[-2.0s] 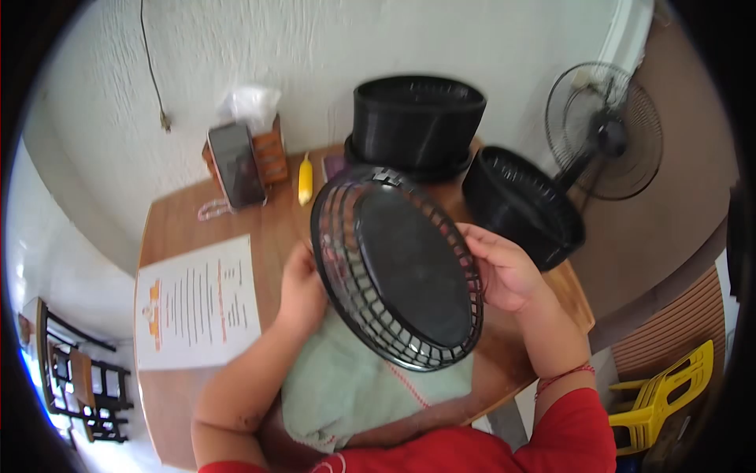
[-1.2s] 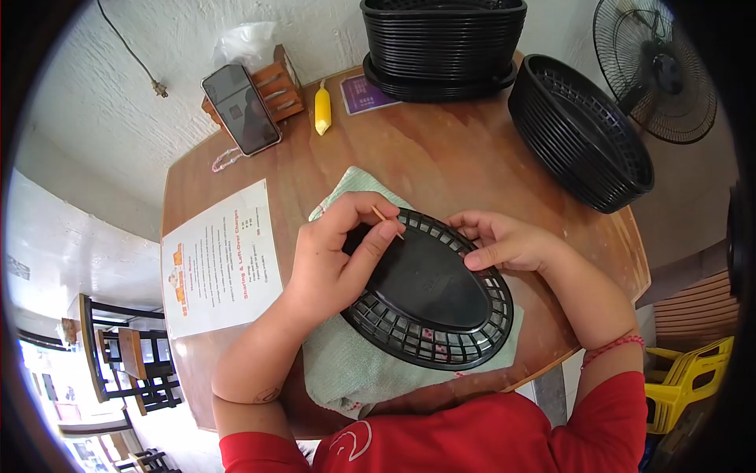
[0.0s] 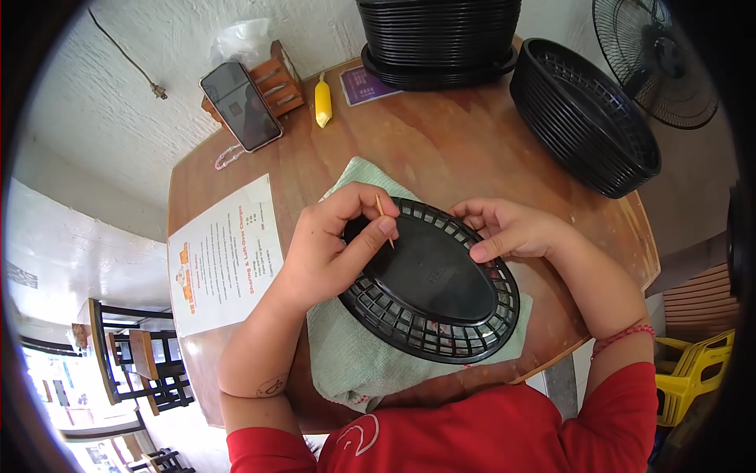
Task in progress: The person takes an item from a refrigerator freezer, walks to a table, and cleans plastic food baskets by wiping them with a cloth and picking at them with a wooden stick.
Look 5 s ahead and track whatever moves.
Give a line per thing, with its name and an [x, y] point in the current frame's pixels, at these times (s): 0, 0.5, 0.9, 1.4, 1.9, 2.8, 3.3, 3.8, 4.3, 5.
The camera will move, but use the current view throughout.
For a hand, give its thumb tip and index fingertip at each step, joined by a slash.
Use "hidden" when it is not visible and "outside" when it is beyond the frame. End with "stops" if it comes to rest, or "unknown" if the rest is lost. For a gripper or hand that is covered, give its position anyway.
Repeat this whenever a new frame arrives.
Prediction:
black oval plastic basket: [428, 278] [427, 277] [428, 278] [426, 275] [500, 165] [506, 230] [478, 266] [482, 232] [400, 186] [409, 189]
light green cloth with red stitching: [357, 349] [357, 349] [357, 349] [357, 349] [398, 299] [401, 329] [408, 331] [416, 326] [425, 340] [411, 326]
wooden toothpick: [385, 222] [386, 221] [390, 225] [391, 185] hidden hidden hidden hidden hidden hidden
left hand: [385, 226]/[390, 216] [388, 226]/[391, 218] [383, 230]/[390, 221] [352, 193]/[355, 186] [345, 200]/[338, 187] [400, 183]/[401, 146] [442, 212]/[415, 154] [420, 187]/[411, 177] [473, 226]/[470, 216] [393, 181]/[387, 168]
right hand: [473, 259]/[445, 227] [474, 261]/[443, 226] [473, 261]/[444, 227] [475, 253]/[448, 227] [558, 132]/[530, 114] [483, 178]/[474, 180] [420, 215]/[413, 207] [462, 189]/[454, 190] [481, 177]/[474, 181] [483, 179]/[469, 186]

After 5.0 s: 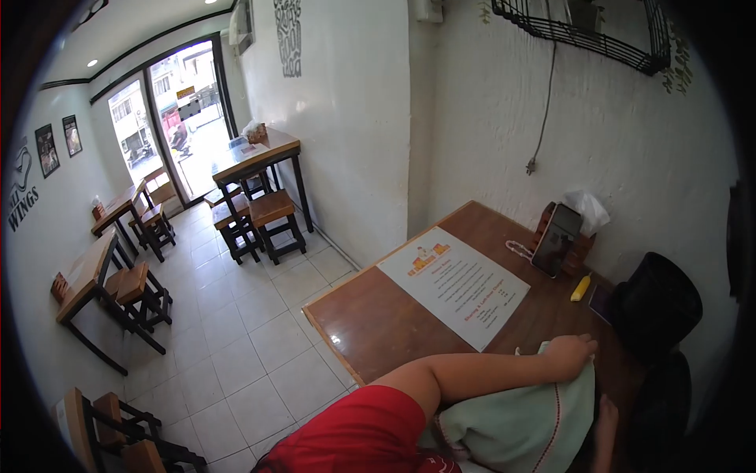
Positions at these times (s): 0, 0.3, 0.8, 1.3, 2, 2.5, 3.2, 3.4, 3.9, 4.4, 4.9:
black oval plastic basket: [578, 369] [580, 371] [615, 402] [615, 402] [593, 398] [638, 383] [638, 406] [628, 407] [642, 400] [656, 427] [654, 379]
light green cloth with red stitching: [526, 420] [532, 443] [549, 420] [551, 416] [551, 416] [547, 421] [598, 425] [592, 420] [603, 432] [594, 431] [622, 413]
wooden toothpick: hidden [601, 419] [591, 366] [577, 324] [560, 317] [558, 309] stops
left hand: [582, 357]/[585, 350] [589, 407]/[591, 404] [579, 340]/[582, 342] [565, 321]/[566, 326] [541, 311]/[536, 309] [574, 345]/[567, 339] [620, 377]/[628, 367] [619, 360]/[613, 358] [628, 382]/[610, 384] [619, 399]/[608, 392] [624, 349]/[616, 339]
right hand: [602, 397]/[592, 397] [602, 399]/[596, 399] [623, 407]/[625, 398] outside [578, 425]/[592, 431] [624, 416]/[643, 400] [610, 433]/[615, 433] [612, 426]/[617, 430] [619, 432]/[623, 437] unknown

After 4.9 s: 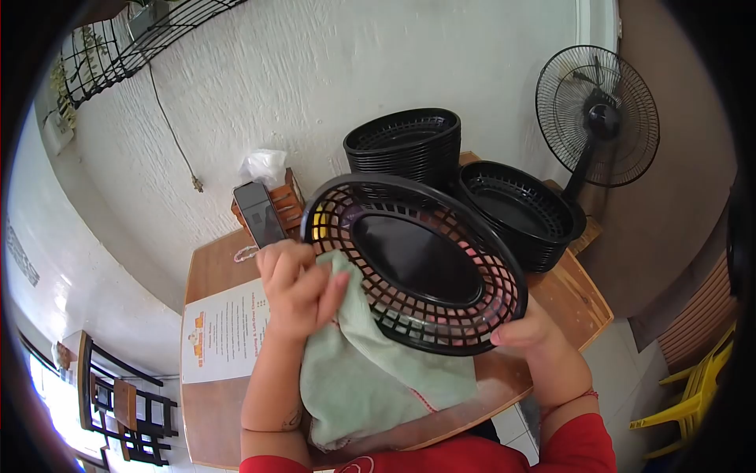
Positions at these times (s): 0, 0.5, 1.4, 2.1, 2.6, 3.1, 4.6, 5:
black oval plastic basket: [413, 263] [394, 259] [399, 263] [408, 252] [438, 216] [405, 261] [419, 262] [374, 292]
light green cloth with red stitching: [372, 372] [390, 368] [377, 366] [366, 355] [387, 365] [356, 315] [369, 313] [383, 338]
left hand: [347, 272]/[331, 271] [432, 330]/[450, 304] [359, 278]/[361, 244] [337, 256]/[338, 240] [407, 344]/[407, 332] [396, 293]/[387, 255] [402, 297]/[392, 263] [425, 338]/[418, 320]
right hand: [500, 338]/[461, 257] [458, 337]/[447, 260] [458, 334]/[444, 258] [462, 327]/[448, 252] [481, 303]/[480, 231] [449, 349]/[441, 274] [464, 329]/[460, 246] [450, 357]/[428, 280]

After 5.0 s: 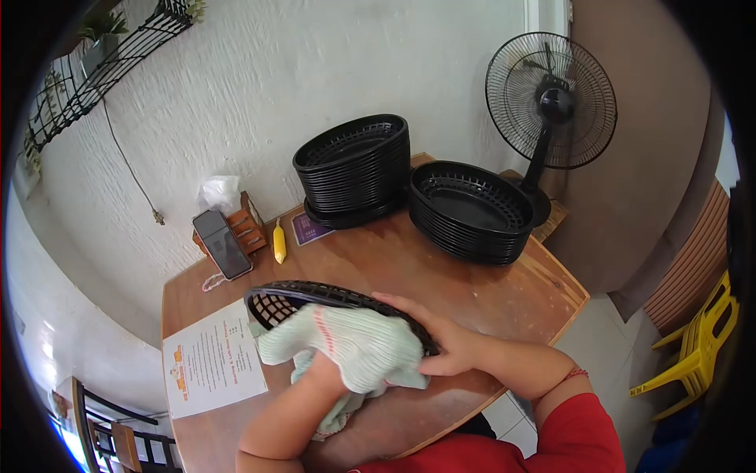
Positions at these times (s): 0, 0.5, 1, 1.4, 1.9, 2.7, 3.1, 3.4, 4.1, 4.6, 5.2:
black oval plastic basket: [337, 307] [449, 193] [453, 192] [465, 183] [471, 197] stops
black oval plastic basket: [351, 143] [351, 143] [351, 143] [351, 143] [351, 143] [307, 151] [190, 202] [354, 321] [409, 347] [387, 347] [386, 346]
light green cloth with red stitching: [348, 352] [360, 330] [362, 327] [363, 327] [356, 329] [346, 330] [346, 332] [312, 367] [325, 322] stops
yellow ice pop in plastic: [279, 242] [279, 242] [279, 242] [279, 242] [279, 242] [279, 242] [279, 242] [279, 242] [301, 246] [310, 295] [339, 403]
left hand: [393, 346]/[383, 329] [350, 301]/[353, 307] [357, 305]/[357, 314] [359, 305]/[358, 312] [362, 308]/[357, 318] [383, 319]/[372, 310] [382, 320]/[373, 307] [338, 330]/[348, 320] [304, 253]/[302, 234] [396, 466]/[387, 461] [395, 462]/[387, 461]
right hand: [417, 364]/[383, 291] [525, 266]/[514, 199] [531, 267]/[530, 198] [539, 257]/[537, 195] [533, 169]/[546, 159] [371, 137]/[365, 135] [377, 162]/[367, 153] [418, 264]/[409, 273] [402, 295]/[415, 310] stops

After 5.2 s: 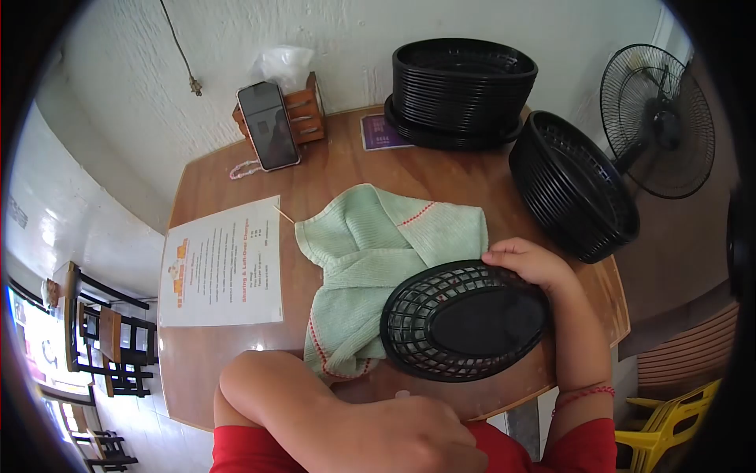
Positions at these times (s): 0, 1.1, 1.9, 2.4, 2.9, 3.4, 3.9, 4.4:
black oval plastic basket: [465, 320] [474, 319] [477, 318] [479, 318] [477, 319] [476, 315] [476, 297] [550, 255]
light green cloth with red stitching: [378, 260] [378, 260] [378, 260] [378, 260] [378, 260] [378, 260] [378, 260] [387, 317]
yellow ice pop in plastic: [403, 396] [371, 398] [425, 371] [484, 391] [478, 361] [497, 327] [346, 129] [325, 146]
left hand: outside outside outside [530, 468]/[533, 468] [527, 470]/[542, 469] [538, 437]/[550, 439] [354, 134]/[338, 128] [387, 209]/[388, 186]

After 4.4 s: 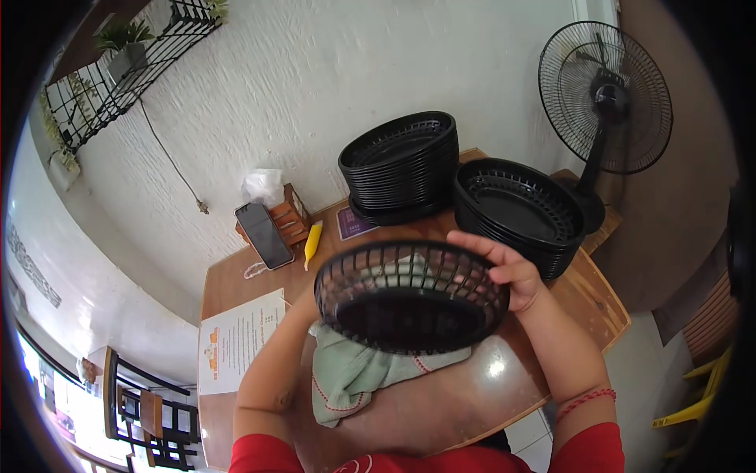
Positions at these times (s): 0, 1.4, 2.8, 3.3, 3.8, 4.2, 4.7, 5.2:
black oval plastic basket: [411, 297] [398, 239] hidden hidden [388, 277] [389, 266] [399, 257] [394, 256]
light green cloth with red stitching: [366, 367] [357, 362] [313, 378] [263, 386] [349, 360] [357, 365] [362, 367] [350, 373]
left hand: [352, 285]/[351, 268] [384, 333]/[378, 306] [419, 373]/[410, 334] [343, 309]/[335, 276] [352, 303]/[371, 296] [355, 321]/[372, 312] [368, 327]/[380, 317] [372, 322]/[372, 305]
right hand: [491, 282]/[450, 241] [507, 262]/[477, 253] [497, 323]/[465, 302] [452, 411]/[424, 358] [476, 325]/[456, 306] [485, 308]/[453, 286] [491, 291]/[451, 275] [494, 276]/[458, 260]

